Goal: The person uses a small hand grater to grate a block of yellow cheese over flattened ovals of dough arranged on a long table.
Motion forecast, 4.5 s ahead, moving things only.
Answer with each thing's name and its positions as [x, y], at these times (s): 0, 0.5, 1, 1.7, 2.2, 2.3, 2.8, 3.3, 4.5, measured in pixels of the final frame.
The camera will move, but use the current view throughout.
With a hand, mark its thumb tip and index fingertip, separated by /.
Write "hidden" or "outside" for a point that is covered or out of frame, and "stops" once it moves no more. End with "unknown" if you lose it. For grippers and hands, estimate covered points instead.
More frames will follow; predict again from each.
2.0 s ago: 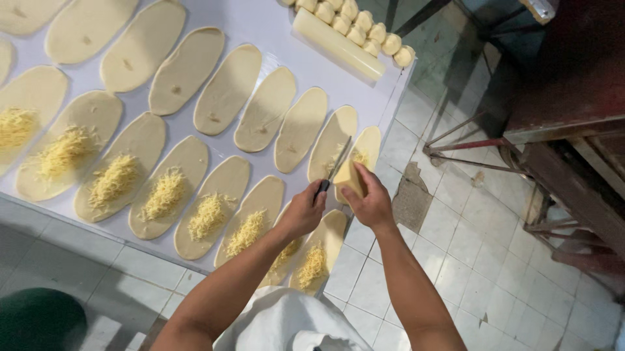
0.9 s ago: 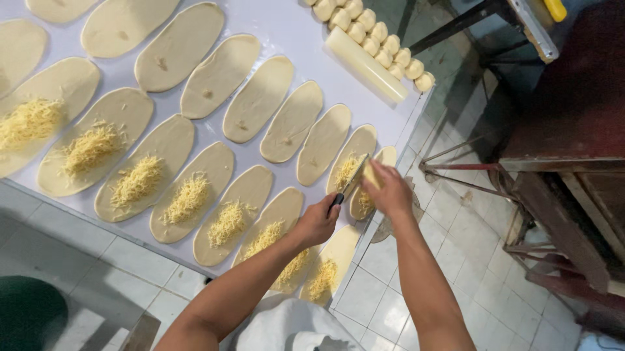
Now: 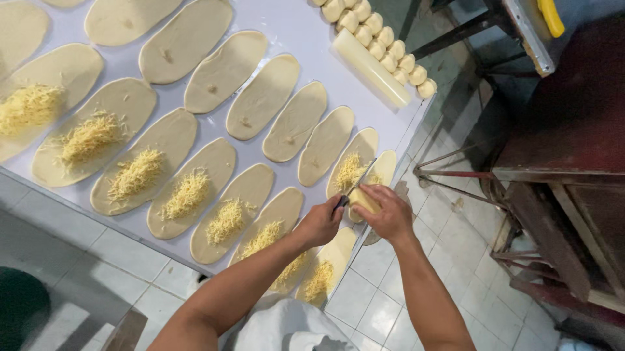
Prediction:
small hand grater with black handle: [355, 184] [357, 189] [355, 188] [339, 172] [344, 173] [346, 172] [347, 172] [348, 181] [335, 162]
block of yellow cheese: [363, 201] [379, 182] [385, 208] [347, 187] [364, 169] [368, 166] [355, 186] [367, 177] [346, 177]
left hand: [343, 208]/[341, 193] [341, 214]/[341, 205] [343, 208]/[344, 194] [327, 197]/[328, 189] [330, 199]/[331, 192] [331, 198]/[331, 191] [334, 196]/[333, 186] [335, 205]/[334, 198] [320, 189]/[322, 182]
right hand: [358, 204]/[367, 180] [369, 190]/[378, 171] [409, 196]/[382, 187] [340, 189]/[352, 167] [354, 177]/[365, 158] [356, 173]/[367, 153] [348, 191]/[358, 169] [357, 182]/[369, 163] [336, 182]/[354, 166]

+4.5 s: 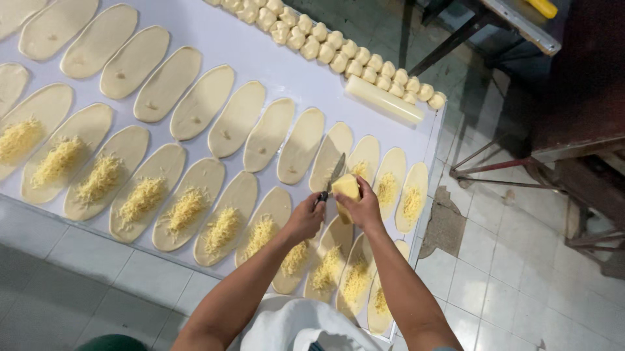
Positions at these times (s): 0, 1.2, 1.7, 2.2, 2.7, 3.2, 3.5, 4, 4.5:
small hand grater with black handle: [333, 176] [333, 179] [335, 184] [339, 183] [344, 185] [319, 174] [318, 174] [321, 175] [327, 179]
block of yellow cheese: [347, 188] [343, 189] [352, 184] [362, 168] [379, 180] [342, 191] [338, 163] [333, 181] [343, 178]
left hand: [323, 203]/[326, 197] [323, 204]/[325, 197] [326, 209]/[327, 201] [328, 211]/[329, 203] [333, 213]/[333, 205] [310, 201]/[310, 193] [310, 202]/[311, 194] [314, 201]/[315, 195] [317, 206]/[319, 199]
right hand: [337, 194]/[352, 176] [338, 196]/[350, 169] [343, 193]/[357, 172] [351, 180]/[365, 160] [374, 170]/[381, 162] [338, 192]/[343, 178] [330, 175]/[345, 149] [326, 192]/[338, 163] [334, 182]/[345, 157]

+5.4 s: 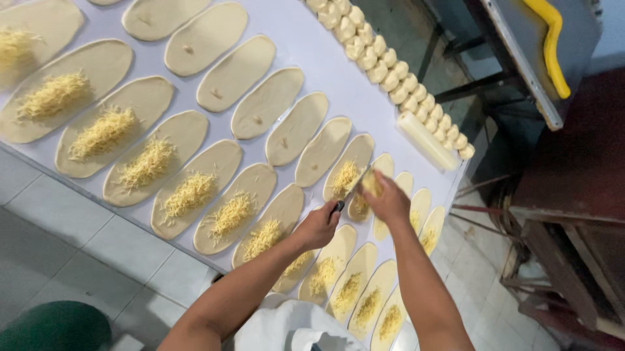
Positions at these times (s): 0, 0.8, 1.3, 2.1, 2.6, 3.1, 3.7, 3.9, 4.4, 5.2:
small hand grater with black handle: [353, 187] [338, 171] [346, 191] [352, 190] [353, 193] [355, 194] [360, 196] [363, 192] [338, 182] [341, 186]
block of yellow cheese: [371, 183] [369, 208] [368, 187] [372, 185] [359, 205] [378, 186] [391, 200] [388, 217] [359, 176] [365, 174]
left hand: [339, 214]/[339, 206] [325, 196]/[326, 187] [334, 213]/[333, 203] [338, 214]/[339, 206] [338, 216]/[338, 210] [340, 219]/[339, 214] [345, 221]/[345, 214] [346, 218]/[349, 207] [325, 207]/[325, 201] [327, 213]/[327, 207]
right hand: [360, 192]/[376, 171] [372, 203]/[373, 193] [356, 193]/[380, 176] [359, 194]/[379, 171] [352, 209]/[369, 186] [365, 192]/[385, 176] [407, 189]/[394, 185] [405, 217]/[381, 204] [350, 181]/[368, 162] [356, 181]/[370, 163]

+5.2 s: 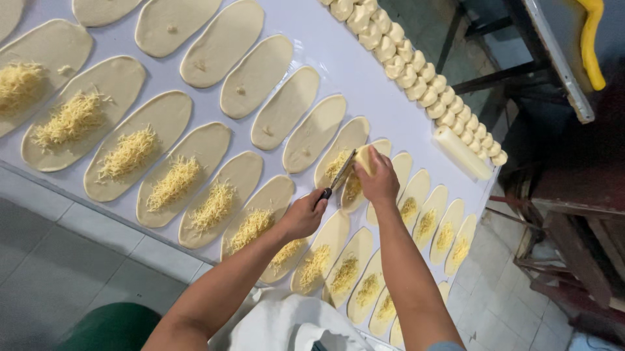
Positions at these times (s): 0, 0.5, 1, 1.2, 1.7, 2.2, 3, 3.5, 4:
small hand grater with black handle: [340, 174] [341, 174] [344, 174] [344, 178] [342, 179] [332, 152] [336, 169] [340, 174] [343, 173]
block of yellow cheese: [364, 160] [361, 168] [354, 185] [372, 161] [380, 166] [374, 188] [341, 182] [359, 173] [371, 160]
left hand: [325, 201]/[326, 195] [327, 200]/[327, 192] [329, 203]/[331, 198] [330, 206]/[331, 201] [329, 203]/[330, 194] [320, 178]/[321, 164] [322, 195]/[327, 189] [326, 199]/[328, 190] [327, 200]/[329, 191]
right hand: [355, 168]/[370, 148] [349, 176]/[364, 154] [348, 189]/[362, 163] [359, 168]/[373, 146] [374, 165]/[390, 147] [383, 186]/[379, 177] [335, 186]/[356, 168] [349, 175]/[370, 159] [358, 165]/[379, 150]

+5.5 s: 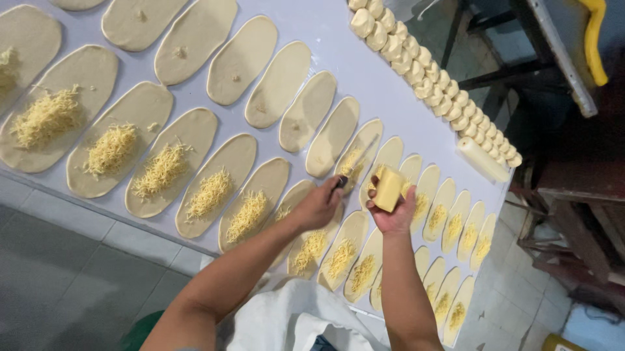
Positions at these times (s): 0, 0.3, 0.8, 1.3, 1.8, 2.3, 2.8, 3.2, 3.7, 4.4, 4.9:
small hand grater with black handle: [357, 162] [337, 156] [341, 159] [340, 159] [341, 163] [348, 165] [349, 162] [345, 154] [320, 138] [337, 163] [337, 155]
block of yellow cheese: [389, 189] [351, 161] [367, 145] [361, 151] [348, 179] [369, 157] [381, 145] [370, 174] [356, 182] [348, 171] [358, 148]
left hand: [343, 189]/[345, 177] [324, 181]/[324, 174] [326, 186]/[326, 179] [328, 185]/[328, 176] [327, 188]/[328, 179] [333, 193]/[333, 187] [334, 192]/[334, 184] [330, 180]/[331, 167] [306, 166]/[310, 160] [318, 186]/[321, 180] [322, 184]/[325, 180]
right hand: [407, 186]/[385, 172] [341, 170]/[360, 149] [354, 154]/[375, 132] [348, 159]/[367, 137] [343, 184]/[357, 160] [357, 165]/[372, 142] [373, 148]/[390, 131] [385, 159]/[374, 150] [355, 185]/[368, 170] [339, 171]/[359, 158] [348, 149]/[368, 137]

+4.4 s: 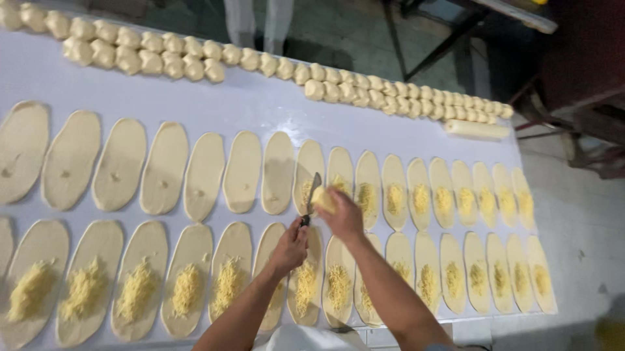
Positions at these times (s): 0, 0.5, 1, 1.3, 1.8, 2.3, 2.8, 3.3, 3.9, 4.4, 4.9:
small hand grater with black handle: [312, 197] [307, 191] [310, 187] [311, 186] [313, 190] [314, 191] [317, 193] [289, 183] [303, 193] [308, 188] [307, 190]
block of yellow cheese: [323, 200] [322, 177] [329, 165] [329, 172] [333, 165] [332, 186] [340, 185] [323, 194] [316, 188] [324, 167] [328, 169]
left hand: [304, 225]/[307, 217] [306, 223]/[309, 217] [306, 217]/[307, 209] [308, 220]/[307, 210] [310, 220]/[310, 211] [310, 221]/[309, 211] [311, 225]/[311, 214] [287, 213]/[287, 204] [301, 220]/[304, 211] stops
right hand: [316, 204]/[328, 185] [313, 182]/[327, 164] [319, 173]/[334, 155] [319, 179]/[331, 161] [323, 174]/[334, 154] [324, 194]/[332, 172] [336, 180]/[344, 168] [322, 197]/[320, 183] [310, 194]/[317, 169] [317, 179]/[326, 155] [319, 179]/[327, 156]

